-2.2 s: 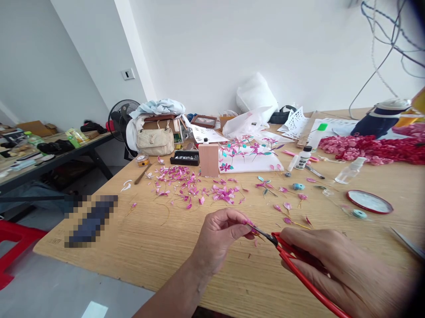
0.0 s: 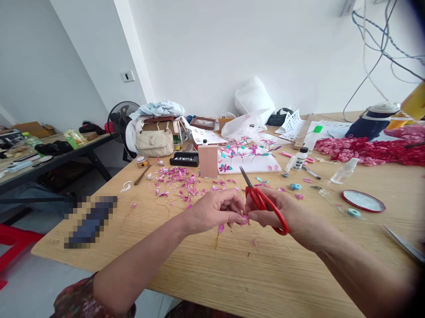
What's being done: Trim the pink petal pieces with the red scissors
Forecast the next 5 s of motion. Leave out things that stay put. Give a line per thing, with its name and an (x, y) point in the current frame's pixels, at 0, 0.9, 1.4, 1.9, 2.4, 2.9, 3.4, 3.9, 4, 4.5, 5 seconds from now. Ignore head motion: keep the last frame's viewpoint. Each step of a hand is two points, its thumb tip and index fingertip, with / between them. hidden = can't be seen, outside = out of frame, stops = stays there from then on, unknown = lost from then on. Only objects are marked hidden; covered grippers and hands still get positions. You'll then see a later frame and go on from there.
red-handled scissors: (260, 201) (274, 206) (267, 252) (265, 251) (268, 250) (271, 249) (271, 252) (272, 255) stops
pink petal on gold stem: (244, 216) (248, 211) (235, 201) (242, 205) (245, 206) (246, 208) (246, 210) (245, 213) stops
left hand: (249, 222)/(246, 216) (244, 202)/(245, 214) (230, 193)/(233, 201) (236, 196)/(240, 205) (239, 198)/(242, 207) (240, 199)/(244, 208) (240, 201)/(242, 210) (240, 202)/(243, 213) (240, 203)/(243, 213) (245, 206)/(247, 216) (243, 205)/(245, 214)
right hand: (247, 214)/(250, 212) (250, 208)/(256, 206) (257, 245)/(260, 270) (252, 239)/(258, 268) (254, 238)/(256, 261) (255, 239)/(260, 264) (256, 240)/(266, 266) (257, 246)/(267, 273) (259, 247)/(264, 272) (260, 245)/(266, 270) (262, 245)/(271, 275)

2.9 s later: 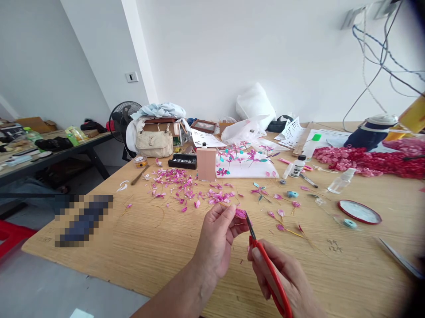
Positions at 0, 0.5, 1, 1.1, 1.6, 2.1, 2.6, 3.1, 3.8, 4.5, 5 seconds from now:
red-handled scissors: (263, 257) (263, 259) (264, 262) (264, 263) (266, 264) (265, 263) (266, 264) (268, 264) (267, 267) (270, 270) (270, 270)
pink petal on gold stem: (240, 214) (240, 216) (238, 219) (238, 218) (242, 221) (240, 220) (242, 222) (242, 223) (240, 225) (242, 229) (242, 231)
left hand: (234, 205)/(238, 213) (234, 206)/(236, 216) (234, 207)/(237, 219) (234, 208)/(237, 218) (239, 211)/(240, 222) (237, 211)/(238, 220) (239, 211)/(241, 223) (240, 213)/(239, 224) (239, 214)/(240, 226) (243, 218)/(242, 231) (245, 219)/(243, 232)
right hand: (248, 246)/(252, 271) (249, 247)/(257, 274) (249, 253)/(258, 281) (251, 255)/(255, 280) (252, 252)/(257, 278) (254, 252)/(262, 283) (252, 251)/(263, 280) (252, 255)/(264, 283) (254, 257)/(263, 286) (256, 260)/(273, 291) (257, 260)/(270, 295)

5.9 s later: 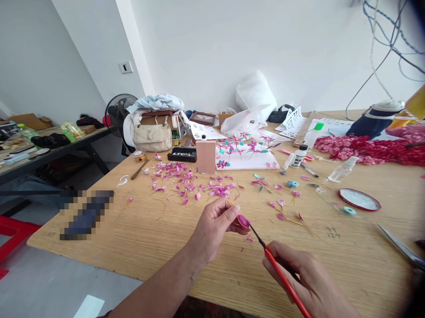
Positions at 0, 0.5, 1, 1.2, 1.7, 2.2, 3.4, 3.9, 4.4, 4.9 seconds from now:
red-handled scissors: (272, 260) (272, 261) (272, 261) (272, 261) (274, 262) (274, 263) (277, 265) stops
pink petal on gold stem: (243, 222) (245, 224) (244, 224) (244, 225) (246, 228) (246, 229) stops
left hand: (243, 206)/(241, 219) (246, 208)/(245, 223) (245, 209)/(243, 223) (244, 209)/(242, 222) (248, 213)/(246, 226) (243, 209)/(239, 219) stops
right hand: (260, 252)/(272, 281) (260, 253)/(276, 281) (262, 252)/(275, 282) (261, 253)/(273, 280) (262, 252)/(278, 281) (266, 256)/(280, 284) (270, 261)/(281, 283) (270, 261)/(278, 281) (270, 261)/(282, 285) (272, 264)/(283, 287)

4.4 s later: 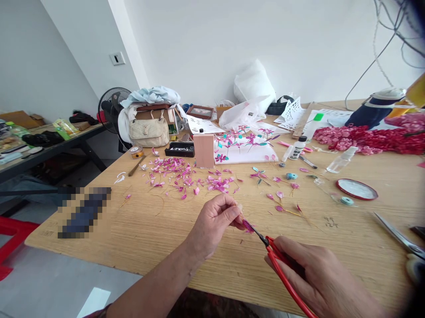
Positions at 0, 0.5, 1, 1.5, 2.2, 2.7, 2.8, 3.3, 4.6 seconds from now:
red-handled scissors: (277, 256) (277, 257) (279, 258) (279, 259) (278, 259) (279, 257) (279, 257) (278, 258) (275, 207)
pink petal on gold stem: (248, 226) (247, 225) (247, 226) (246, 228) (246, 230) (246, 229) (247, 229) (247, 228) (247, 210)
left hand: (244, 206)/(239, 216) (241, 205)/(238, 215) (241, 206)/(238, 216) (246, 209)/(240, 219) (246, 211)/(241, 220) (247, 208)/(241, 219) (247, 208)/(241, 219) (246, 208)/(241, 218) (237, 202)/(231, 206)
right hand: (269, 253)/(281, 275) (271, 255)/(282, 277) (272, 255)/(282, 277) (270, 254)/(280, 276) (271, 258)/(283, 280) (271, 254)/(280, 273) (271, 254)/(280, 274) (270, 255)/(282, 277) (252, 210)/(260, 204)

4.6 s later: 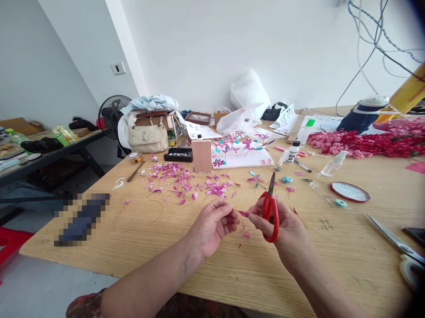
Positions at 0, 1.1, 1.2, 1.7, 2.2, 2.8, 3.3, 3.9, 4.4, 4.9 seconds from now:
red-handled scissors: (270, 210) (269, 201) (268, 199) (258, 198) (248, 198) (272, 206) (294, 203) (330, 163) (332, 170) (335, 170)
pink petal on gold stem: (244, 214) (243, 212) (244, 212) (241, 213) (209, 213) (205, 218) (208, 219) stops
left hand: (234, 205)/(229, 210) (239, 220)/(236, 222) (241, 221)/(238, 223) (232, 221)/(232, 221) (202, 224)/(203, 229) (200, 228)/(203, 228) (201, 218)/(201, 221) (240, 179)/(241, 183) (253, 175)/(255, 177) (251, 170)/(249, 171)
right hand: (248, 213)/(256, 208) (251, 205)/(254, 203) (249, 205)/(254, 203) (242, 204)/(247, 200) (231, 204)/(239, 204) (254, 210)/(257, 212) (273, 206)/(275, 205) (307, 162)/(313, 165) (310, 168)/(317, 169) (314, 168)/(319, 170)

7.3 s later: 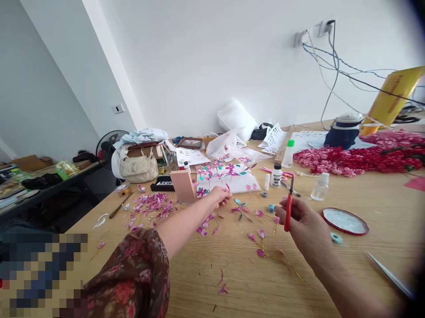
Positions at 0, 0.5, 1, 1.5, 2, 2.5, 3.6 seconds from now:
red-handled scissors: (290, 207) (284, 209) stops
right hand: (272, 207)/(278, 205) (266, 210)/(273, 209) stops

